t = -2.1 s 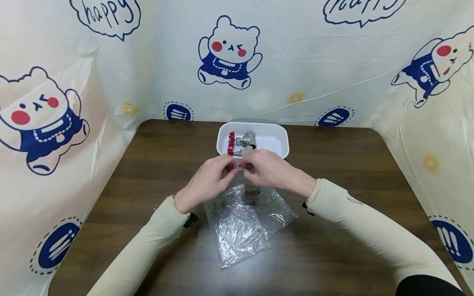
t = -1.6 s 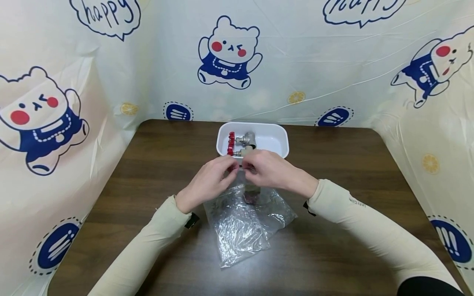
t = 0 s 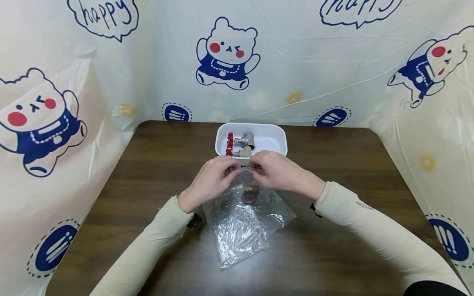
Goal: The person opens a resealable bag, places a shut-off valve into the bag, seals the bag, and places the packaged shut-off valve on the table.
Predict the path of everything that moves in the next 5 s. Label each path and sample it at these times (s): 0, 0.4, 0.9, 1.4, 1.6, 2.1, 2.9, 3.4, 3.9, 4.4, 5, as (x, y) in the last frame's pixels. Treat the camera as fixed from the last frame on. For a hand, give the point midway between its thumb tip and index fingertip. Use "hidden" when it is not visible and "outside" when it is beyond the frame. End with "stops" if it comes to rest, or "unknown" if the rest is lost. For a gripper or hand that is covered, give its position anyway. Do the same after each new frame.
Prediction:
right hand: (245, 172) (247, 172) (250, 173) (255, 172) (255, 172) (261, 173) (258, 173) (253, 175) (250, 175) (251, 176) (257, 175)

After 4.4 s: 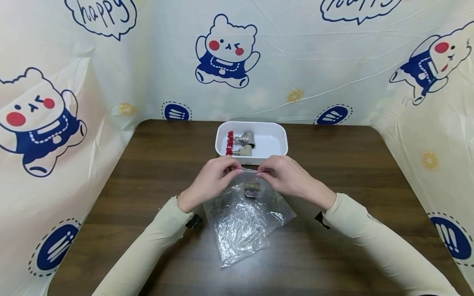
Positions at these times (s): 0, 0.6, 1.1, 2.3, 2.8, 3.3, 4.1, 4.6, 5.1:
small zip bag containing a red-handled valve: (252, 187) (258, 186) (269, 179) (300, 167) (315, 160) (326, 154) (336, 152) stops
empty clear zip bag: (237, 225) (237, 225) (237, 225) (237, 225) (237, 225) (235, 224) (232, 221) (230, 219) (229, 218)
left hand: (235, 172) (235, 174) (240, 187) (245, 205) (244, 208) (242, 208) (240, 208) (240, 207) (236, 204)
right hand: (251, 175) (257, 174) (268, 168) (303, 157) (319, 148) (331, 143) (341, 138) (344, 139) (346, 141)

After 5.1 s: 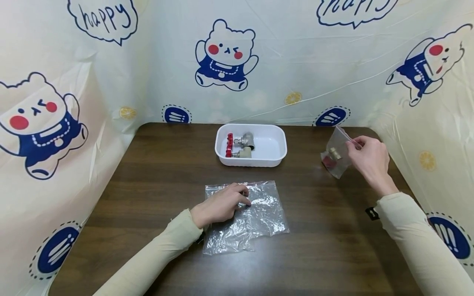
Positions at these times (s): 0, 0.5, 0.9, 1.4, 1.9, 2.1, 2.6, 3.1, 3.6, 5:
empty clear zip bag: (266, 208) (266, 208) (266, 208) (266, 208) (266, 208) (266, 208) (265, 209) (265, 209) (266, 209) (268, 196)
left hand: (236, 205) (241, 207) (243, 207) (244, 209) (245, 210) (245, 211) (246, 213) (246, 214) (246, 213) (249, 201)
right hand: (344, 142) (345, 137) (321, 133) (280, 156) (259, 176) (256, 178) (253, 183) (253, 185) (255, 185) (261, 166)

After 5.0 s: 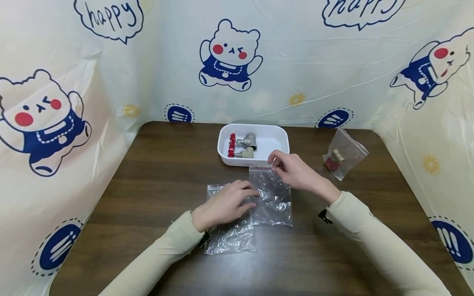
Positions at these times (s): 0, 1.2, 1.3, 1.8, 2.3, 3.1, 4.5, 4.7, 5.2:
empty clear zip bag: (270, 197) (263, 185) (263, 187) (263, 183) (262, 181) (260, 183) stops
left hand: (251, 202) (253, 168) (253, 170) (249, 172) (249, 174) (249, 174) (248, 175) stops
right hand: (264, 167) (257, 166) (256, 168) (250, 171) (253, 173) (250, 174) stops

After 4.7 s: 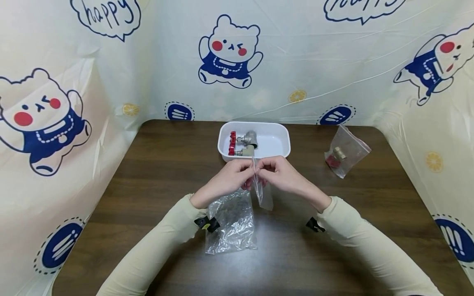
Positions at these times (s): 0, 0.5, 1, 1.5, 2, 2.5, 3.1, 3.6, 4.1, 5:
empty clear zip bag: (261, 184) (261, 184) (260, 187) (265, 190) (269, 187) (269, 190) (263, 193) (258, 195) (265, 193) (265, 194)
left hand: (248, 174) (246, 175) (245, 178) (242, 177) (255, 183) (258, 177) (252, 178) (249, 176) (252, 182) (253, 184)
right hand: (250, 175) (251, 176) (250, 173) (256, 174) (257, 174) (258, 171) (256, 173) (258, 188) (263, 186) (259, 190)

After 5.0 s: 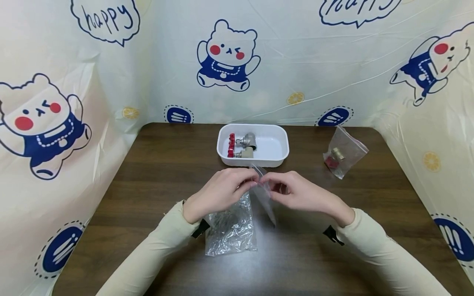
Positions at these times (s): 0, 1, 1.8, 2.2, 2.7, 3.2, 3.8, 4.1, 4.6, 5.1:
empty clear zip bag: (264, 195) (262, 187) (259, 183) stops
right hand: (257, 192) (266, 189) (264, 190) (264, 192) (272, 171) (267, 140) (246, 137) (237, 147) (241, 156) (241, 157)

